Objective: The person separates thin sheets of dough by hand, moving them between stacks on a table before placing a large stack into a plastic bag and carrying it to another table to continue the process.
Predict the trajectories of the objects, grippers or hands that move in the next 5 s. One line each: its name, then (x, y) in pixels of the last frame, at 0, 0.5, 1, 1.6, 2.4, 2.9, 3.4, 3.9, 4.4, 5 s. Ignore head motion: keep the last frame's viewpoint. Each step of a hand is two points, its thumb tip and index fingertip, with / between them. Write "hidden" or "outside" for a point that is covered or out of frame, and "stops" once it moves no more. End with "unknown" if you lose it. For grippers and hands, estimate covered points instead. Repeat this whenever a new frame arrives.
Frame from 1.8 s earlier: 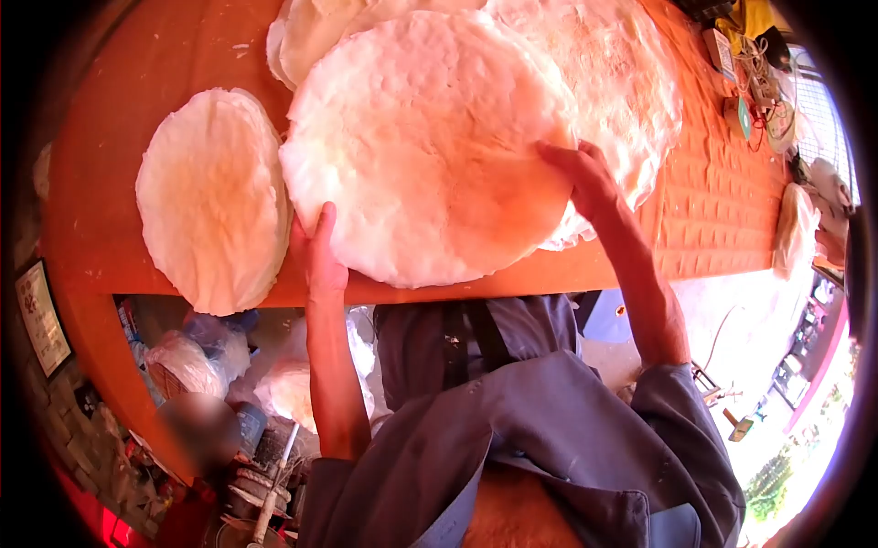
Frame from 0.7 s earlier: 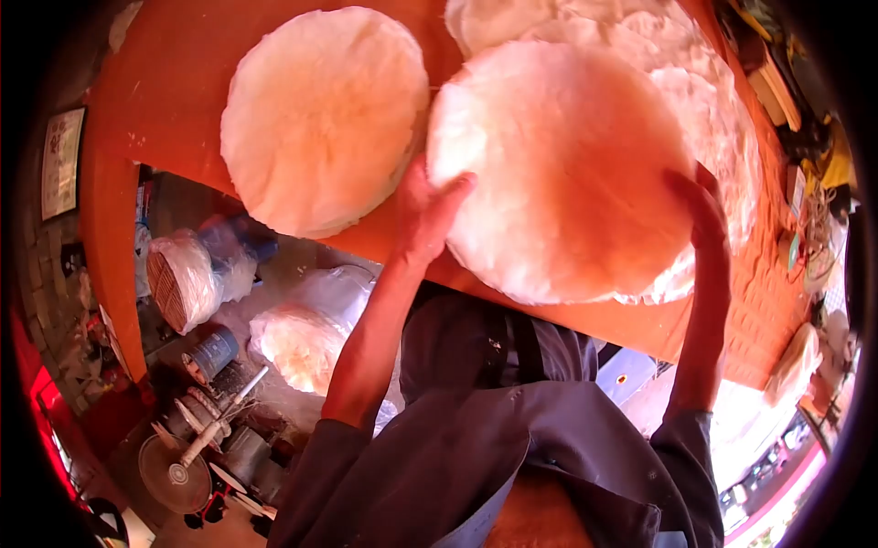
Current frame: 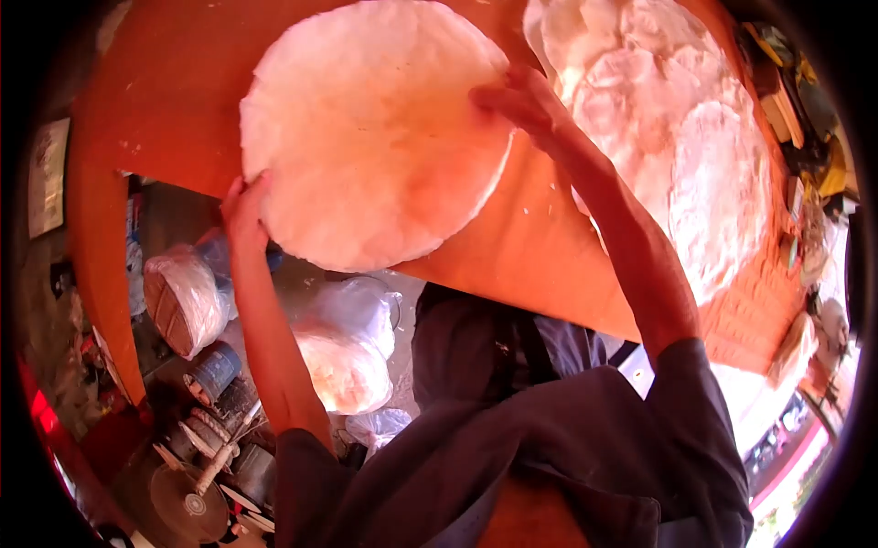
bunch of thin round dough sheets: (373, 134) (354, 130) (370, 124) stops
bunch of thin round dough sheets: (718, 199) (718, 199) (708, 191) (665, 158) (651, 151) (697, 131) (755, 155) (795, 179) (692, 131) (684, 111)
left hand: (265, 173)/(262, 166) (265, 182)/(238, 174) (576, 233)/(569, 208) (611, 224)/(597, 210) (628, 204)/(636, 209) (645, 227)/(631, 212) (687, 174)/(677, 167) (692, 158)/(685, 158) (701, 158)/(698, 162) (699, 147)/(693, 148)
right hand: (477, 94)/(484, 91) (624, 179)/(650, 147) (701, 260)/(706, 249) (691, 246)/(691, 246) (656, 237)/(666, 222) (760, 213)/(753, 197) unknown

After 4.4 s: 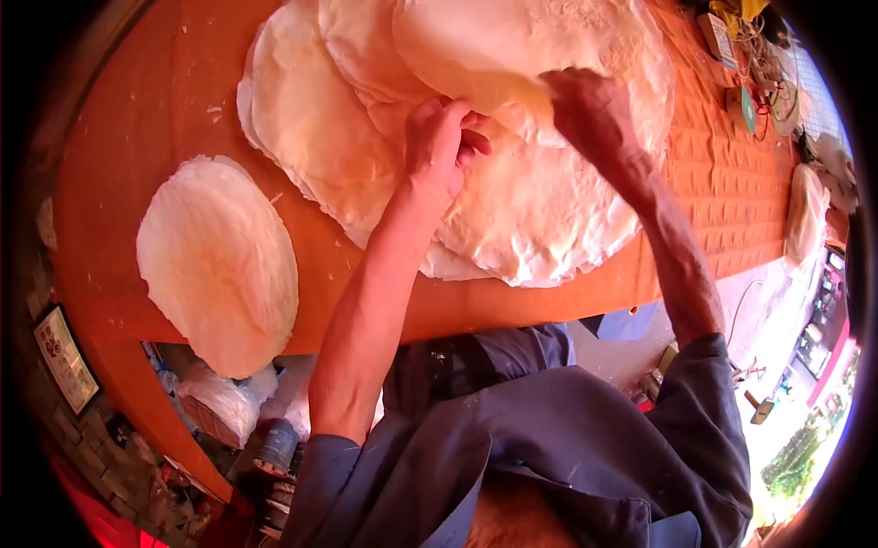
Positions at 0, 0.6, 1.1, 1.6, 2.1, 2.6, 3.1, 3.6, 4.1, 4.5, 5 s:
bunch of thin round dough sheets: (508, 48) (484, 30) (457, 33) (666, 8) (468, 95) (455, 132) (528, 121) (740, 99) (469, 225) (458, 251) (482, 213)
left hand: (468, 103)/(472, 109) (443, 99)/(448, 101) (376, 86)/(381, 90) outside (439, 211)/(452, 200) (419, 196)/(427, 182) (450, 232)/(469, 212) (415, 258)/(428, 242) (403, 285)/(432, 270) (395, 284)/(422, 271) (398, 265)/(447, 247)
right hand: (558, 91)/(545, 88) (594, 47)/(588, 52) (532, 56)/(526, 54) outside (530, 166)/(525, 164) (455, 211)/(474, 185) (607, 93)/(630, 113) unknown

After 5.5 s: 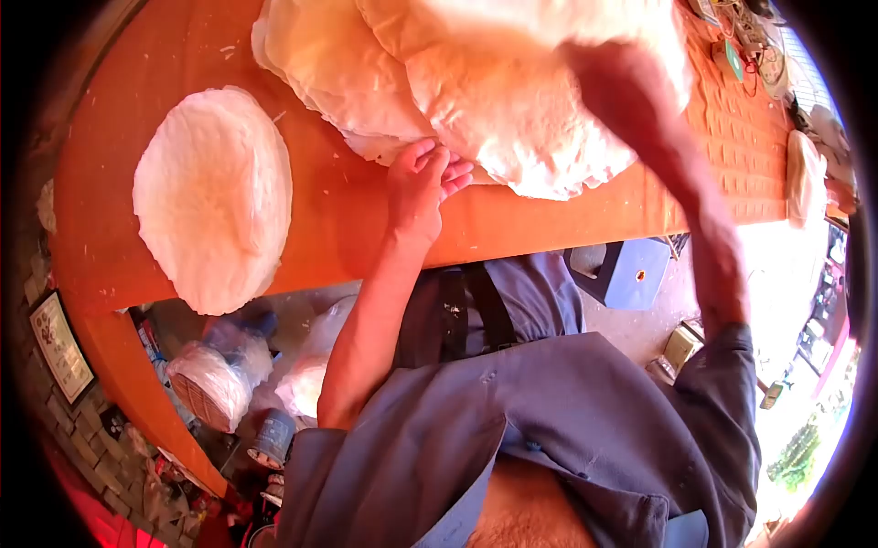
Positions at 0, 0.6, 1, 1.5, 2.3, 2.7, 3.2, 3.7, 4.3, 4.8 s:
bunch of thin round dough sheets: (549, 21) (532, 67) (530, 68) (533, 74) (691, 57) (543, 53) (526, 66) (709, 41) (499, 93) (413, 118)
left hand: (442, 148)/(443, 143) (500, 144)/(503, 145) (501, 134)/(503, 126) (495, 135)/(491, 124) (478, 145)/(481, 134) (482, 151)/(487, 141) (463, 136)/(486, 135) (463, 123)/(480, 121) (382, 169)/(414, 140) (273, 177)/(286, 151)
right hand: (592, 63)/(579, 62) (542, 130)/(541, 127) (530, 131)/(541, 129) (514, 141)/(517, 127) outside/(739, 7) (567, 125)/(559, 123) (487, 164)/(496, 124) (752, 21)/(752, 11) (472, 207)/(462, 180) outside

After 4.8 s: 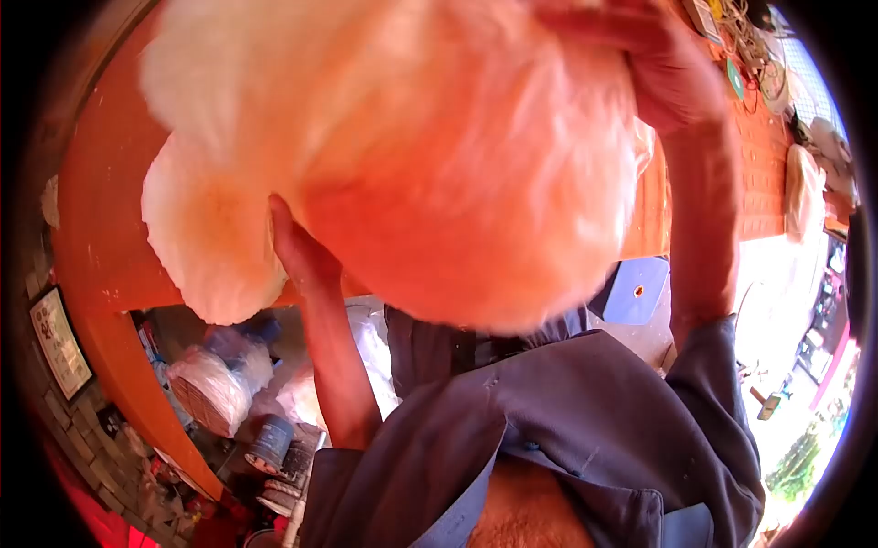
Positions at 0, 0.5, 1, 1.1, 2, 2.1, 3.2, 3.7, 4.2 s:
bunch of thin round dough sheets: (425, 151) (438, 142) (433, 142) (436, 143) (223, 229) (221, 227) (214, 219) (218, 213) (219, 210)
thin round dough sheet: hidden hidden hidden hidden (508, 63) (508, 63) (508, 63) (508, 63) (533, 46)
left hand: (287, 197)/(299, 170) (344, 198)/(335, 179) (341, 197)/(337, 177) (321, 192)/(319, 169) (174, 307)/(182, 290) (181, 292)/(186, 280) (189, 287)/(191, 281) (192, 284)/(191, 278) (160, 319)/(153, 314)
right hand: (567, 18)/(530, 2) (534, 79)/(534, 73) (548, 95)/(537, 84) (560, 59)/(547, 38) (245, 145)/(252, 108) (250, 156)/(253, 118) (245, 204)/(273, 203) (262, 196)/(286, 196) (523, 133)/(540, 102)

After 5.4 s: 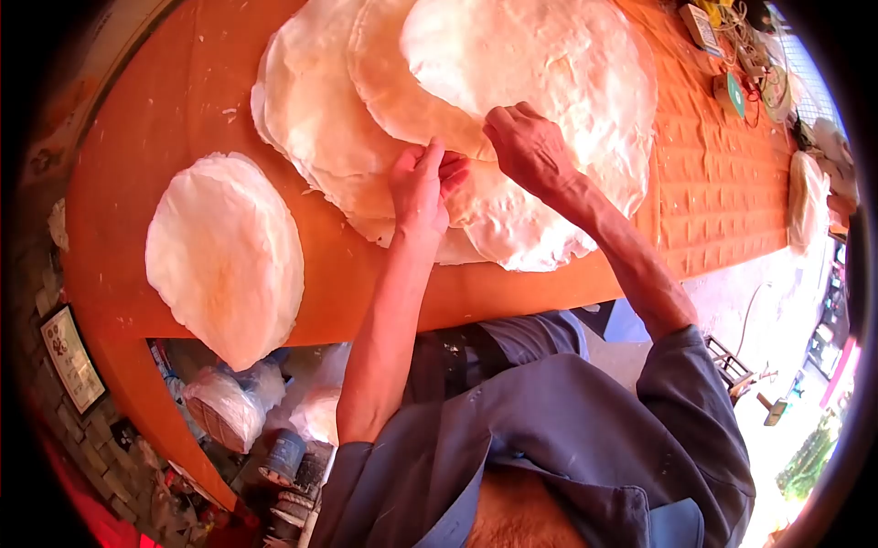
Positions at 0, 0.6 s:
thin round dough sheet: (510, 66) (448, 60)
left hand: (437, 139)/(441, 152) (443, 115)/(452, 110)
right hand: (492, 128)/(500, 127) (495, 132)/(491, 108)

